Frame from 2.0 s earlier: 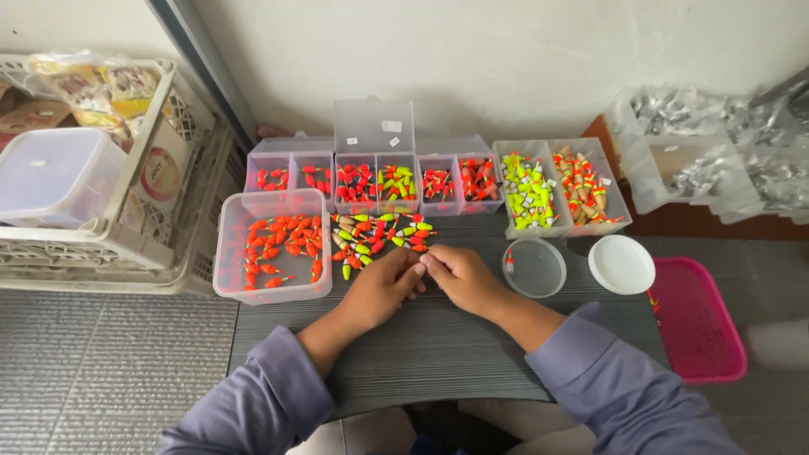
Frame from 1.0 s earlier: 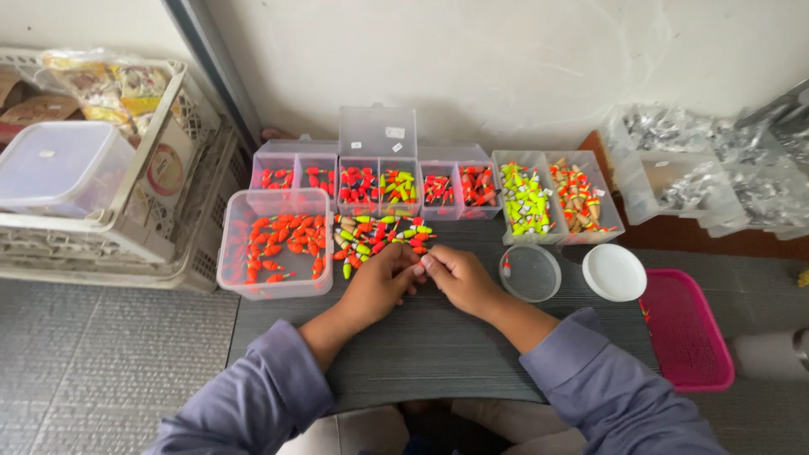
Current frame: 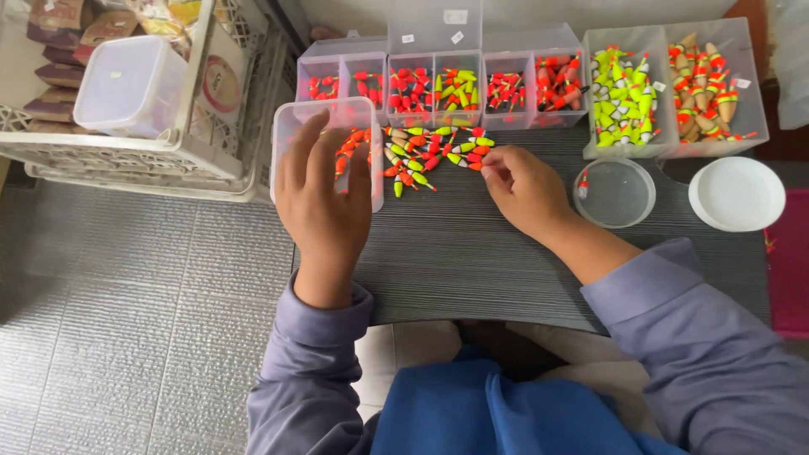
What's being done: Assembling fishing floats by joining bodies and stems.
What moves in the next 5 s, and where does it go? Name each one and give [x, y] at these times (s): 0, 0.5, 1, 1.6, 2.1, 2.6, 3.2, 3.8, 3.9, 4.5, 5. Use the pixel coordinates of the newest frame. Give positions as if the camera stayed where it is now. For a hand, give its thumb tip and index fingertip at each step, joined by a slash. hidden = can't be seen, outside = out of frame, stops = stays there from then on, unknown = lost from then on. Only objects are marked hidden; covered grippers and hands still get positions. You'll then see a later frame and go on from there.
red fishing float: [480, 150] [480, 150] [480, 150] [480, 150] [480, 150] [482, 164] [483, 162] [498, 148] [500, 148] [492, 164] [486, 165]
yellow and white fishing float: [456, 159] [456, 159] [456, 159] [456, 159] [456, 159] [414, 203] [362, 258] [488, 182] [497, 163] hidden hidden
left hand: [359, 144]/[345, 131] [660, 224]/[624, 213] [560, 155]/[543, 123] [553, 195]/[548, 163] [558, 183]/[556, 146] [467, 179]/[471, 157] [432, 281]/[392, 239] [509, 200]/[479, 137] [502, 180]/[474, 117] [483, 160]/[481, 163] [479, 159]/[477, 163]
right hand: [488, 170]/[489, 162] [490, 167]/[489, 156] [487, 169]/[487, 155] [491, 167]/[493, 151] [474, 176]/[475, 138] [483, 171]/[487, 156] [484, 168]/[487, 153] [498, 153]/[507, 140] [498, 153]/[505, 141] [500, 158]/[498, 163] [493, 162]/[494, 164]

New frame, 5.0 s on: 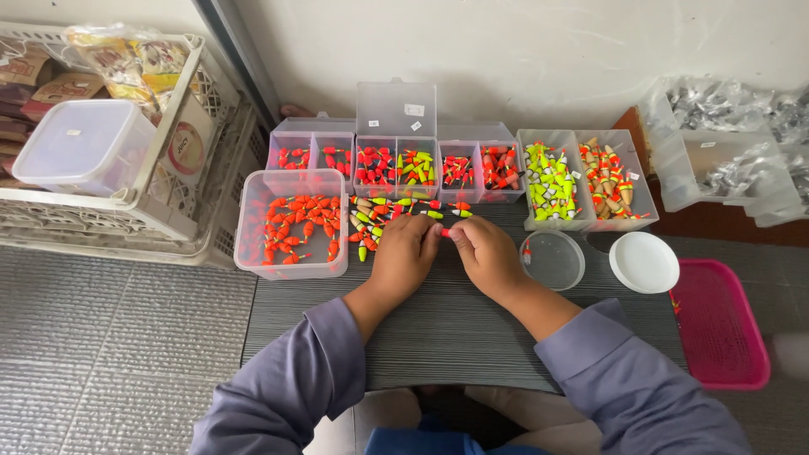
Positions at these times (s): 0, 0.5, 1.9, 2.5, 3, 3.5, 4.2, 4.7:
left hand: [439, 227]/[437, 231] [437, 226]/[436, 231] [436, 227]/[441, 236] [430, 225]/[437, 234] [435, 226]/[439, 236] [436, 227]/[435, 232] [350, 160]/[329, 152] [398, 236]/[399, 225]
right hand: [452, 230]/[452, 232] [450, 232]/[453, 239] [450, 232]/[452, 237] [446, 237]/[447, 233] [449, 233]/[449, 237] [449, 236]/[453, 236] [447, 240]/[445, 228] [440, 244]/[442, 227]

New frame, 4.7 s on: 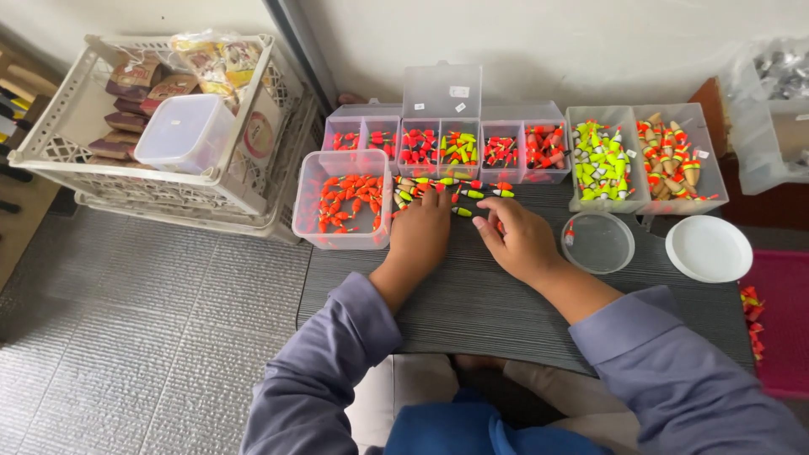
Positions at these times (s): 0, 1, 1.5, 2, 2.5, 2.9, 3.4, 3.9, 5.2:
left hand: [439, 215]/[441, 205] [465, 220]/[468, 214] [463, 215]/[466, 223] [465, 218]/[467, 225] [465, 219]/[470, 226] [468, 222]/[471, 226] [465, 218]/[469, 223] [471, 224]/[473, 234] [460, 218]/[466, 226]
right hand: [477, 221]/[480, 205] [479, 222]/[485, 214] [478, 222]/[481, 204] [476, 224]/[481, 207] [479, 220]/[484, 205] [481, 219]/[486, 223] [482, 218]/[484, 221] [486, 217]/[487, 221] [476, 228]/[481, 218]

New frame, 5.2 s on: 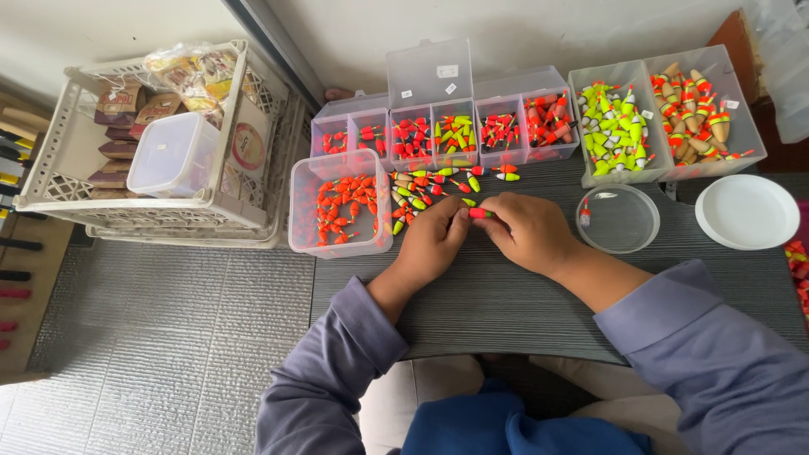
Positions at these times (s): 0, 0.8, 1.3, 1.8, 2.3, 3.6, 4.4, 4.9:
yellow fishing float: hidden hidden [421, 217] [445, 222] [469, 226] [475, 219] stops
left hand: [461, 212]/[470, 219] [467, 213]/[474, 221] [363, 148]/[358, 165] [425, 237]/[425, 222] [473, 231]/[463, 221] [469, 227]/[469, 215] [466, 214]/[472, 211] [463, 209]/[475, 205]
right hand: [481, 219]/[484, 209] [490, 206]/[493, 212] [482, 212]/[486, 218] [480, 214]/[482, 211] [479, 222]/[481, 214] [485, 211]/[494, 227] stops

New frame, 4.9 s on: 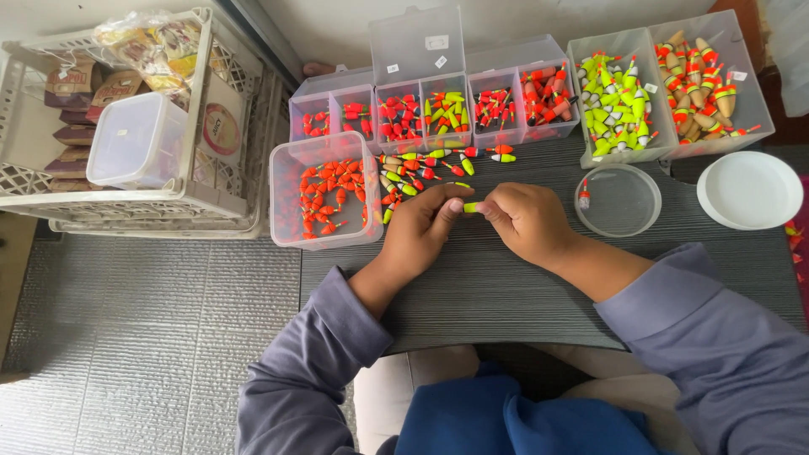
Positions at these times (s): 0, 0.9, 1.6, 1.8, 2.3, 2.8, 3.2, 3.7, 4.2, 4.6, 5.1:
orange fishing float: hidden hidden hidden hidden hidden [503, 196] [503, 196] [490, 202] [476, 209] stops
left hand: [458, 196]/[470, 190] [470, 212]/[468, 201] [469, 214]/[469, 200] [468, 210]/[471, 208] [468, 211]/[471, 205] [449, 200]/[455, 181] [459, 206]/[463, 190] [471, 213]/[471, 210] [464, 208]/[469, 216] [460, 203]/[466, 212] [457, 203]/[463, 210]
right hand: [481, 200]/[494, 216] [482, 200]/[493, 216] [480, 200]/[495, 216] [481, 200]/[496, 217] [477, 202]/[489, 215] [643, 81]/[666, 118] [522, 193]/[514, 170] [473, 220]/[475, 208] [472, 218]/[477, 202] stops

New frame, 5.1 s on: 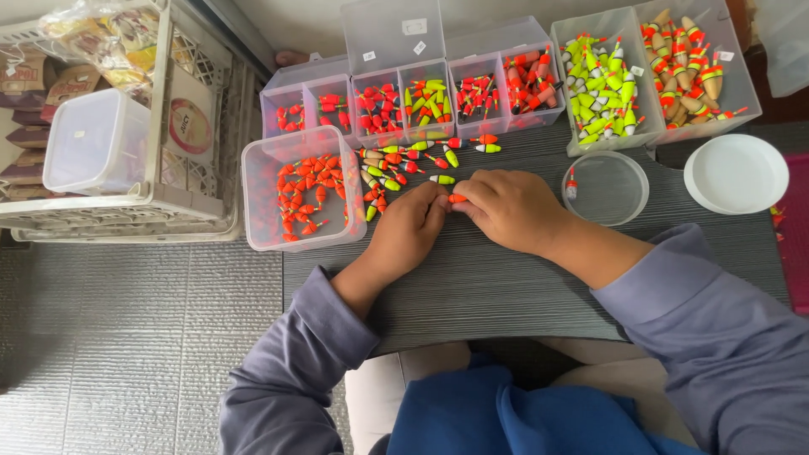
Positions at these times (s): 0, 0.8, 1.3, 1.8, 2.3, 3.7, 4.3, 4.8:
orange-red float with yellow band: [488, 139] [488, 139] [488, 139] [488, 139] [488, 139] [488, 139] [484, 152] [452, 193]
left hand: [442, 197]/[448, 204] [442, 197]/[450, 208] [446, 199]/[454, 210] [444, 198]/[453, 207] [449, 201]/[451, 211] [353, 188]/[348, 193] [485, 259]/[487, 248] [439, 197]/[444, 196]
right hand: [455, 207]/[460, 192] [462, 202]/[465, 190] [460, 204]/[466, 190] [459, 204]/[466, 193] [459, 206]/[470, 196] [478, 168]/[477, 145] [492, 159]/[495, 145] [460, 192]/[450, 177]

